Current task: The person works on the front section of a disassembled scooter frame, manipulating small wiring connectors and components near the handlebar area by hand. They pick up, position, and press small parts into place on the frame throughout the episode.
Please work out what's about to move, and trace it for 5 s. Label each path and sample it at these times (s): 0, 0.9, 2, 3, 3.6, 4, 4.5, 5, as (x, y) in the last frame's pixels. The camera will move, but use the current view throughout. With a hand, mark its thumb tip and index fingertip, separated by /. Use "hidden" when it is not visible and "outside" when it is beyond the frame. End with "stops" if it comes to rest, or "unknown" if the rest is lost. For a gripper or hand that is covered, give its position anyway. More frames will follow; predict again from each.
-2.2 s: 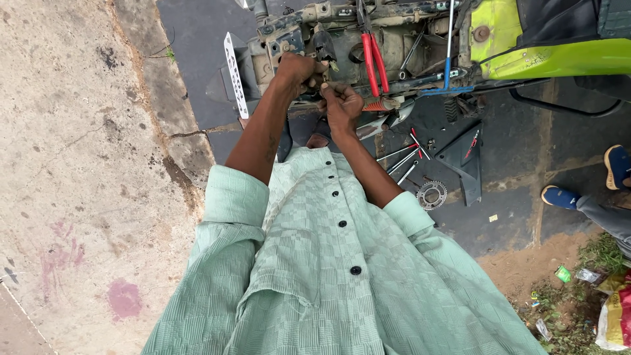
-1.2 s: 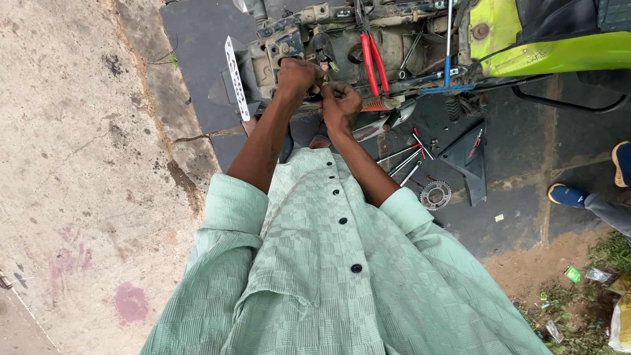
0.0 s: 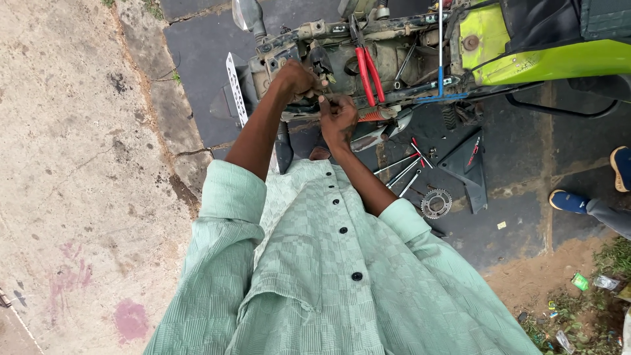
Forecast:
left hand: (324, 80)/(317, 89) (310, 83)/(303, 86) (328, 83)/(321, 92) (331, 83)/(314, 85) (331, 82)/(324, 93) (324, 82)/(327, 92) (324, 83)/(323, 92) (325, 83)/(311, 82)
right hand: (320, 98)/(325, 99) (323, 97)/(324, 100) (323, 102)/(326, 105) (327, 99)/(328, 101) (319, 112)/(322, 107) (325, 105)/(323, 113) (329, 102)/(325, 110) (329, 101)/(325, 108)

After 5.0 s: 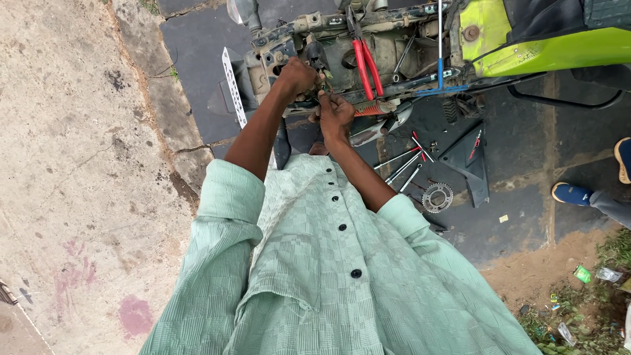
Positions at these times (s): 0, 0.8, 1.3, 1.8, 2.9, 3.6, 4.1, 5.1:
wire bundle with connectors: (324, 83) (318, 84) (316, 82) (311, 79) (308, 76) (309, 79) stops
left hand: (318, 73)/(304, 73) (314, 72)/(308, 84) (316, 71)/(309, 78) (316, 68)/(303, 76) (304, 61)/(289, 54) (305, 71)/(298, 79) (310, 69)/(301, 74) (314, 74)/(301, 70)
right hand: (321, 92)/(317, 98) (316, 92)/(316, 97) (313, 93)/(320, 89) (310, 90)/(313, 83) (303, 86)/(308, 81) (305, 88)/(309, 84) (306, 88)/(309, 88) (309, 91)/(311, 88)

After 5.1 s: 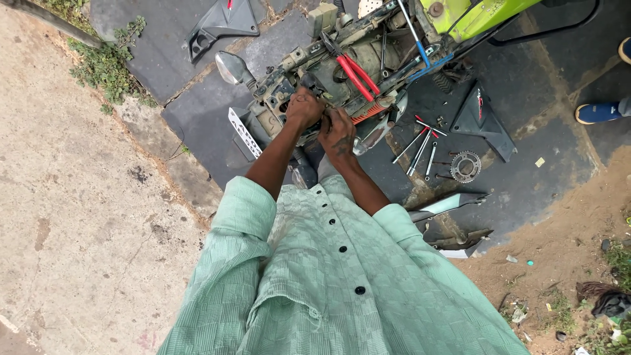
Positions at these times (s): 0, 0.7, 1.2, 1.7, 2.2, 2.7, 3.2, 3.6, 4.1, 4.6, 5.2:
left hand: (323, 98)/(310, 99) (317, 98)/(311, 99) (316, 99)/(320, 108) (309, 103)/(313, 108) (311, 106)/(315, 114) (318, 107)/(310, 107) (323, 100)/(321, 99) (313, 104)/(311, 102) (318, 104)/(317, 97) (322, 124)/(318, 116) (346, 130)/(332, 123)
right hand: (327, 115)/(327, 111) (326, 116)/(328, 115) (329, 117)/(328, 109) (318, 119)/(323, 102) (320, 122)/(323, 106) (325, 99)/(328, 87) (328, 102)/(330, 98) (324, 107)/(325, 102) (322, 113)/(325, 93) (319, 96)/(320, 90) (311, 88)/(314, 92)

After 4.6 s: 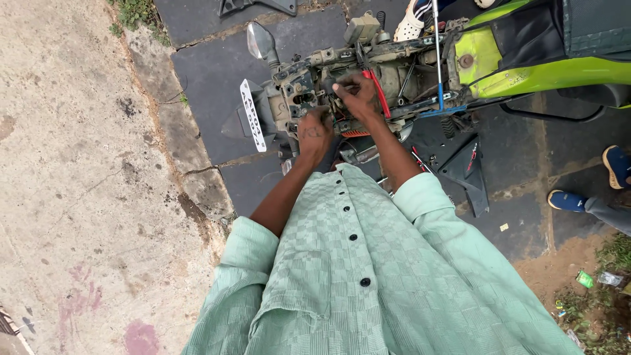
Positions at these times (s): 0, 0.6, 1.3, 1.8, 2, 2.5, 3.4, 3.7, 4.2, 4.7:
wire bundle with connectors: (332, 105) (338, 110) (338, 110) (333, 91) (334, 95) (345, 95) (338, 93) stops
left hand: (329, 117)/(327, 107) (349, 131)/(337, 120) (331, 111)/(343, 117) (327, 86)/(337, 84) (328, 90)/(338, 89) (344, 97)/(342, 88) (332, 103)/(340, 86) (337, 97)/(341, 87) (345, 107)/(346, 91) (346, 103)/(344, 98)
right hand: (335, 88)/(338, 83) (331, 77)/(331, 82) (333, 74)/(331, 84) (336, 109)/(333, 108) (342, 111)/(336, 106) (337, 111)/(339, 99) (338, 122)/(337, 108) (333, 120)/(343, 119) (334, 112)/(340, 120) (333, 117)/(337, 122)

